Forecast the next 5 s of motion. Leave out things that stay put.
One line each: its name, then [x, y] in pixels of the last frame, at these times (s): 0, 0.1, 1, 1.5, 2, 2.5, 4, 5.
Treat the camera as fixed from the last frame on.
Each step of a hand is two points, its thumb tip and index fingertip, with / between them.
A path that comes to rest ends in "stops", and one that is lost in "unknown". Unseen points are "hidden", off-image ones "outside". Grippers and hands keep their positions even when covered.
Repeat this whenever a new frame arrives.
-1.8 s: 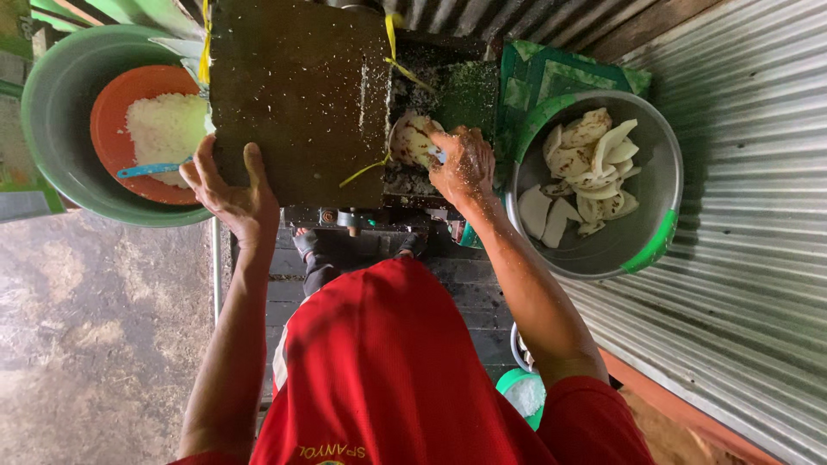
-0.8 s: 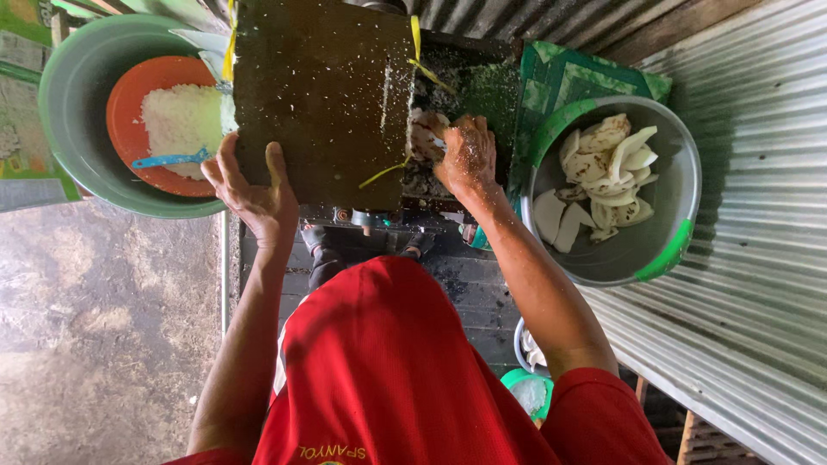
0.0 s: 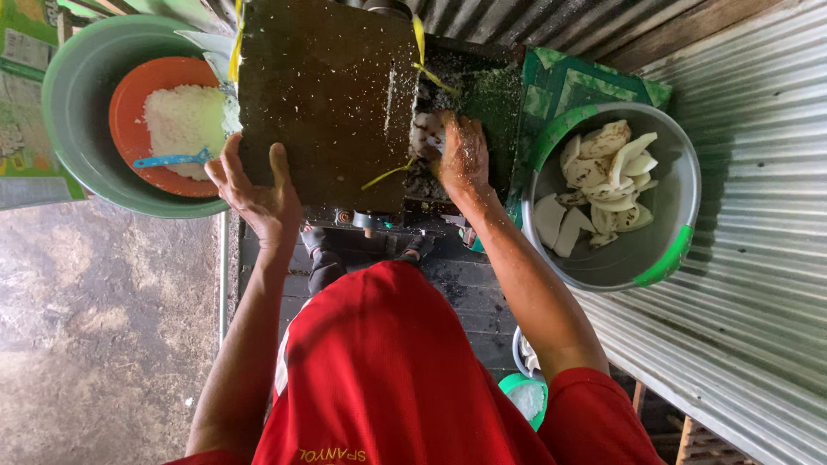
right hand: [436, 147]/[441, 111] [431, 152]/[443, 116] [454, 136]/[454, 145] [448, 125]/[448, 131] [440, 116]/[442, 128] [438, 135]/[437, 129] [448, 106]/[448, 129] [546, 225]/[545, 216]

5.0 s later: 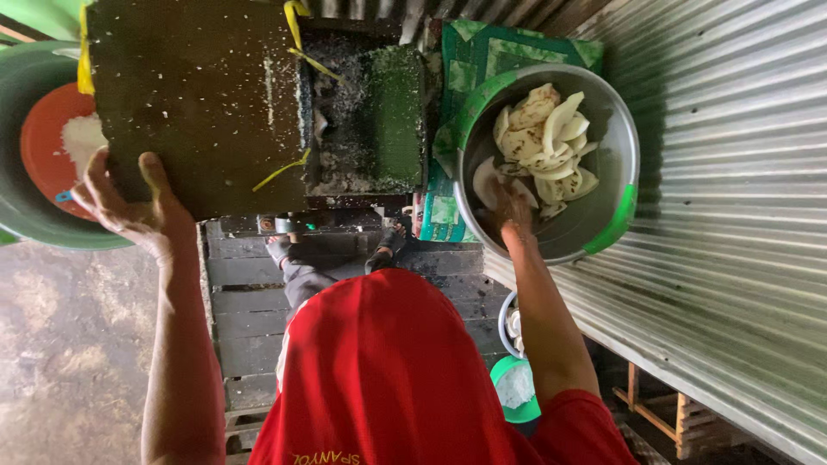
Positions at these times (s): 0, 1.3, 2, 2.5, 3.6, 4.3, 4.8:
flat white coconut piece: [488, 182] [348, 134] [340, 136] [338, 132] [337, 109] [337, 116] [335, 120]
right hand: [490, 200]/[489, 191] [372, 149]/[371, 124] [347, 142]/[352, 126] [345, 126]/[341, 108] [356, 121]/[346, 100] [349, 114]/[341, 114] [357, 131]/[350, 119]

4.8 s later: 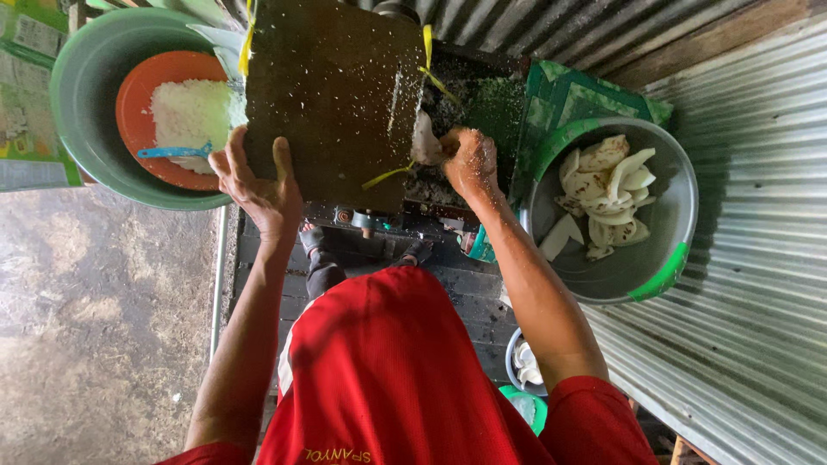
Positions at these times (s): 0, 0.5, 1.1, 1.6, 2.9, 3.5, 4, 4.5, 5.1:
right hand: [445, 153]/[441, 142] [433, 151]/[432, 144] [432, 155]/[434, 140] [437, 139]/[438, 128] [431, 120]/[424, 119] [437, 133]/[435, 133] [449, 117]/[436, 120] [445, 109]/[443, 122] [455, 92]/[421, 112]

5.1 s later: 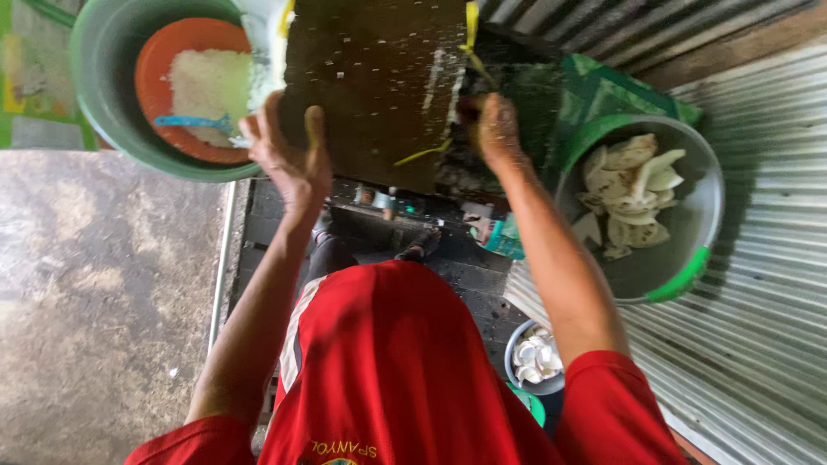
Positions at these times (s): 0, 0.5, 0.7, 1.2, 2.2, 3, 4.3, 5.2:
flat white coconut piece: [468, 116] [488, 114] [497, 113] [545, 157] [296, 252] hidden hidden hidden
blue plastic spatula: [193, 121] [193, 121] [193, 121] [193, 121] [193, 121] [210, 161] [202, 160] [235, 212]
translucent plastic chute flap: [264, 32] [264, 32] [264, 32] [264, 32] [264, 32] [264, 32] [251, 73] [185, 66]
left hand: [317, 110]/[278, 92] [273, 149]/[228, 118] [227, 208]/[204, 201] [217, 283]/[191, 294] [190, 140]/[195, 127] [152, 126]/[146, 101] [253, 119]/[258, 98] [201, 97]/[212, 63]
right hand: [490, 77]/[451, 96] [484, 108]/[485, 97] [492, 108]/[496, 98] [541, 153]/[551, 147] [303, 254]/[296, 246] [201, 160]/[206, 157] [193, 185]/[210, 173] [210, 244]/[238, 233]

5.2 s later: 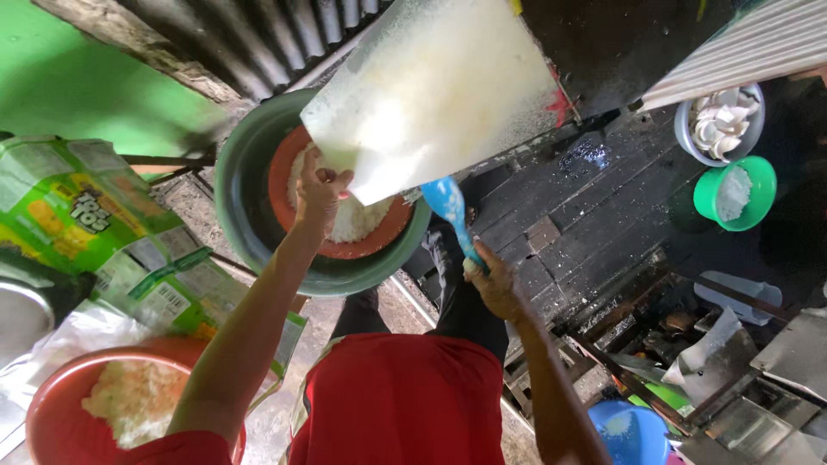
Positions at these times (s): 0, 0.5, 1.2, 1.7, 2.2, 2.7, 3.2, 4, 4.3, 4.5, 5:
flat white coconut piece: hidden [527, 190] [513, 204] [505, 212] [466, 209] [432, 206] [488, 190] hidden hidden hidden hidden
blue plastic spatula: [459, 225] [530, 162] [381, 218] [517, 166] [421, 214] [432, 173] [506, 151] [396, 162] [459, 95] [380, 125] [372, 143]
translucent plastic chute flap: [433, 97] [419, 110] [439, 108] [434, 108] [432, 106] [438, 106] [433, 111] [445, 108] [445, 110] [442, 107] [450, 107]
left hand: [357, 166]/[330, 136] [341, 178]/[281, 125] [355, 170]/[323, 115] [354, 166]/[318, 110] [349, 163]/[314, 107] [355, 167]/[322, 109] [350, 170]/[316, 111] [363, 172]/[331, 116] [362, 175]/[330, 119] [365, 176]/[335, 120] [381, 176]/[347, 122]
right hand: [468, 264]/[468, 241] [521, 179]/[522, 149] [389, 244]/[382, 230] [508, 206]/[515, 176] [425, 244]/[431, 214] [430, 201]/[433, 171] [482, 191]/[510, 149] [408, 197]/[412, 195] [445, 149]/[446, 142] [409, 185]/[411, 188] [388, 189]/[389, 174]

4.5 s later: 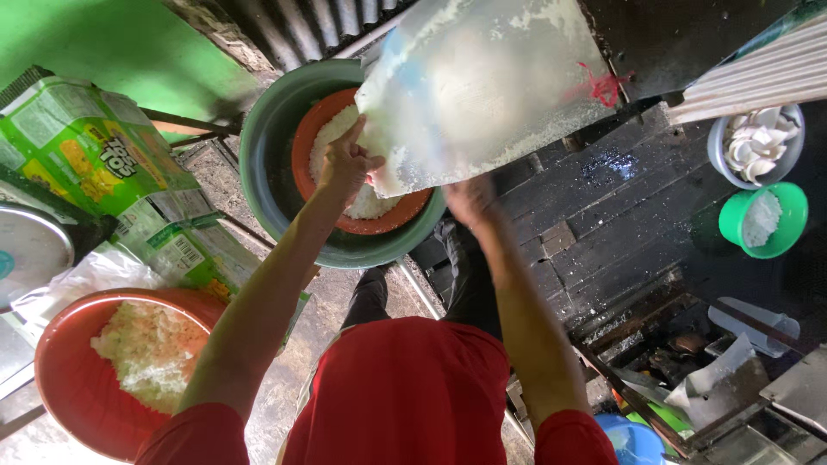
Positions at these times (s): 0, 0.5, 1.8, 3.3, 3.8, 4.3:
blue plastic spatula: [416, 103] [406, 119] [419, 204] hidden [438, 149] [392, 202]
translucent plastic chute flap: [481, 90] [487, 91] [479, 81] [480, 95] [499, 62] [499, 62]
left hand: [396, 152]/[372, 93] [413, 154]/[384, 97] [399, 128]/[347, 68] [376, 122]/[334, 44] [307, 150]/[254, 127] [314, 149]/[295, 128]
right hand: [437, 168]/[438, 172] [416, 169]/[418, 156] [428, 239]/[427, 210] [432, 155]/[444, 137] [422, 147]/[451, 129] [395, 241]/[394, 216]

